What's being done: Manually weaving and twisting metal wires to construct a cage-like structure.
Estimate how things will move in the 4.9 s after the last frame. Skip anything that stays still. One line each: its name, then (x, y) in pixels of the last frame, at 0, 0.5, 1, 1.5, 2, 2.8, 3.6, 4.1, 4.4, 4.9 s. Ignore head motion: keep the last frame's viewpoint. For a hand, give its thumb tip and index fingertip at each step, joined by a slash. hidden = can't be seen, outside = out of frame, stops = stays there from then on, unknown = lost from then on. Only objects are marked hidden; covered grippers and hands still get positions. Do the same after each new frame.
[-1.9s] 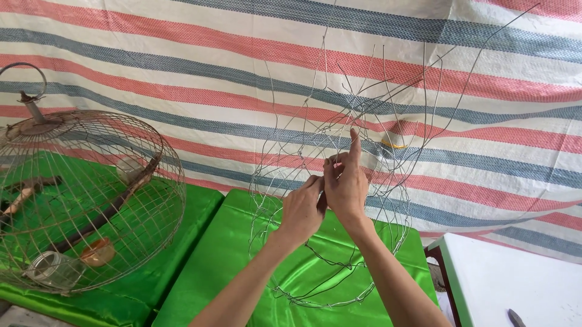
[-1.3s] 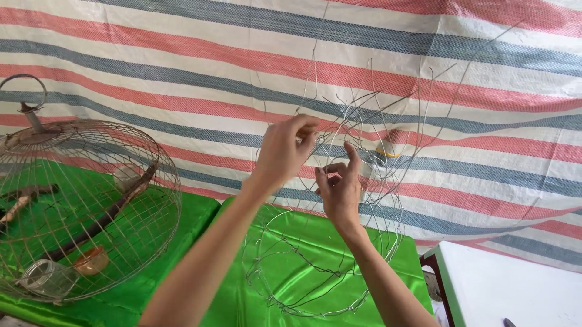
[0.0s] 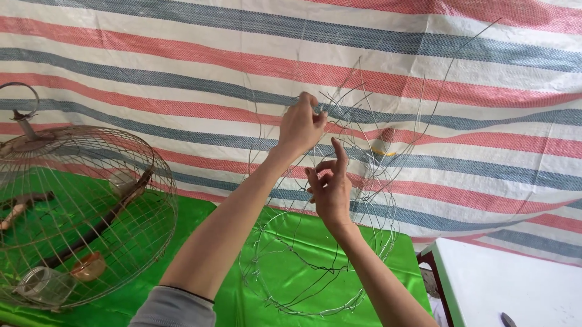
left hand: (327, 116)/(319, 107) (343, 122)/(343, 119) (338, 107)/(332, 111) (339, 103)/(334, 106) (334, 109)/(340, 103) (300, 147)/(310, 133) (293, 182)/(293, 187) (296, 179)/(294, 179) stops
right hand: (311, 171)/(338, 141) (309, 170)/(336, 147) (308, 169)/(331, 141) (308, 169)/(327, 134) (309, 168)/(323, 132) (310, 184)/(309, 170) (304, 188)/(301, 185) (307, 185)/(305, 182) (341, 183)/(335, 174) (378, 201)/(375, 209)

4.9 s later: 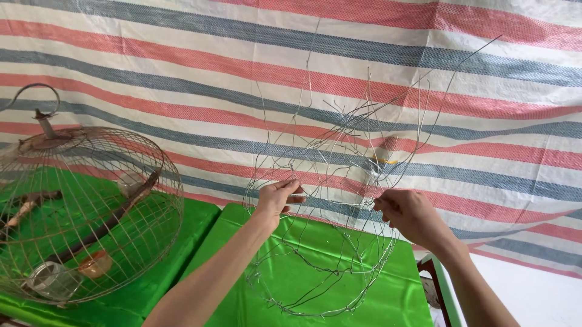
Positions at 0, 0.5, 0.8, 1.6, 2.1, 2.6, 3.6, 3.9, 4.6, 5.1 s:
unfinished silver wire cage frame: (323, 207) (321, 207) (320, 197) (332, 186) (350, 193) (333, 186) (317, 216) (316, 216) (312, 211) (312, 213)
left hand: (298, 184)/(299, 182) (295, 185)/(298, 185) (292, 186)/(296, 187) (292, 166)/(297, 168) (300, 168)/(305, 171) (292, 149)/(295, 152) (281, 181)/(282, 184) stops
right hand: (381, 204)/(378, 211) (397, 186)/(393, 168) (377, 170)/(373, 151) (370, 144)/(361, 133) (392, 141)/(385, 130) (398, 147)/(391, 136) (378, 226)/(374, 216) (356, 223)/(350, 205) (346, 212)/(332, 204) (364, 247)/(355, 231)

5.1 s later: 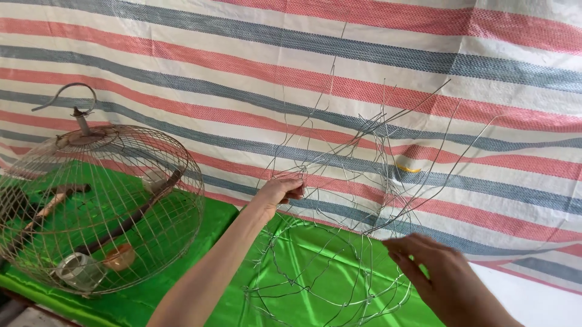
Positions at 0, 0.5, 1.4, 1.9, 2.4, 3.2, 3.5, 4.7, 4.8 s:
right hand: (391, 256)/(382, 239) (305, 189)/(316, 185) (305, 183)/(307, 181) (335, 196)/(330, 176) (301, 175)/(306, 183) (306, 177)/(309, 180) (308, 175)/(317, 174) (332, 144)/(345, 117) (338, 138)/(343, 119)

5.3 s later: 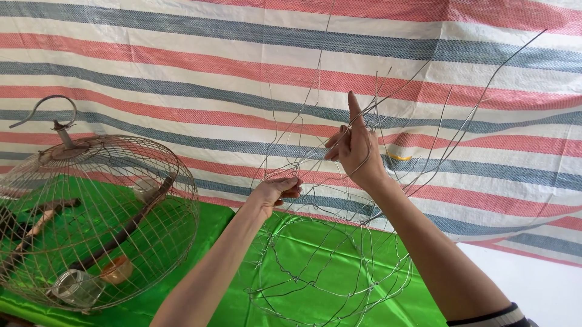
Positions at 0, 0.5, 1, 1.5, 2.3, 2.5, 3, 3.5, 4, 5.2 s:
right hand: (345, 131)/(350, 97) (345, 122)/(334, 117) (355, 109)/(326, 129) (352, 130)/(337, 115) (372, 149)/(352, 149) (370, 152)/(352, 152) (362, 153)/(348, 148) (362, 150)/(363, 132) (372, 146)/(361, 144) (351, 181)/(344, 182)

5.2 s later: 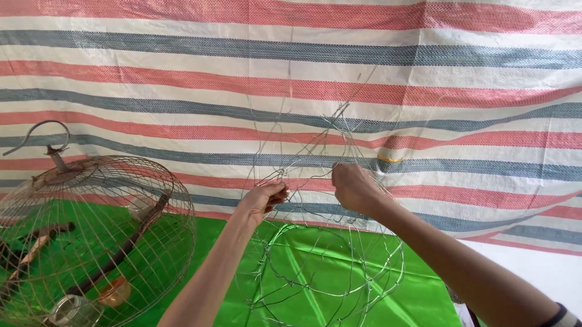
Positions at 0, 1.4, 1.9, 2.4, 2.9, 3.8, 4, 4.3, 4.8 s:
right hand: (342, 184)/(335, 186) (311, 178)/(310, 187) (322, 183)/(322, 182) (315, 182)/(314, 181) (303, 177)/(309, 184) (303, 183)/(307, 191) (300, 198)/(299, 208) (298, 192)/(300, 203) (296, 199)/(301, 207)

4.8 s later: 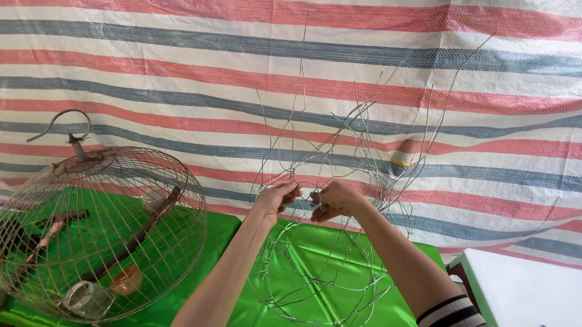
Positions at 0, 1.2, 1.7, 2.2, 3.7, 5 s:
left hand: (297, 181)/(297, 188) (297, 185)/(297, 191) (292, 183)/(294, 190) (293, 184)/(294, 190) (267, 214)/(271, 215) (298, 127)/(301, 132)
right hand: (309, 198)/(313, 206) (306, 209)/(306, 190) (296, 197)/(301, 187) (293, 195)/(294, 193) (289, 187)/(300, 206) (295, 186)/(295, 196)

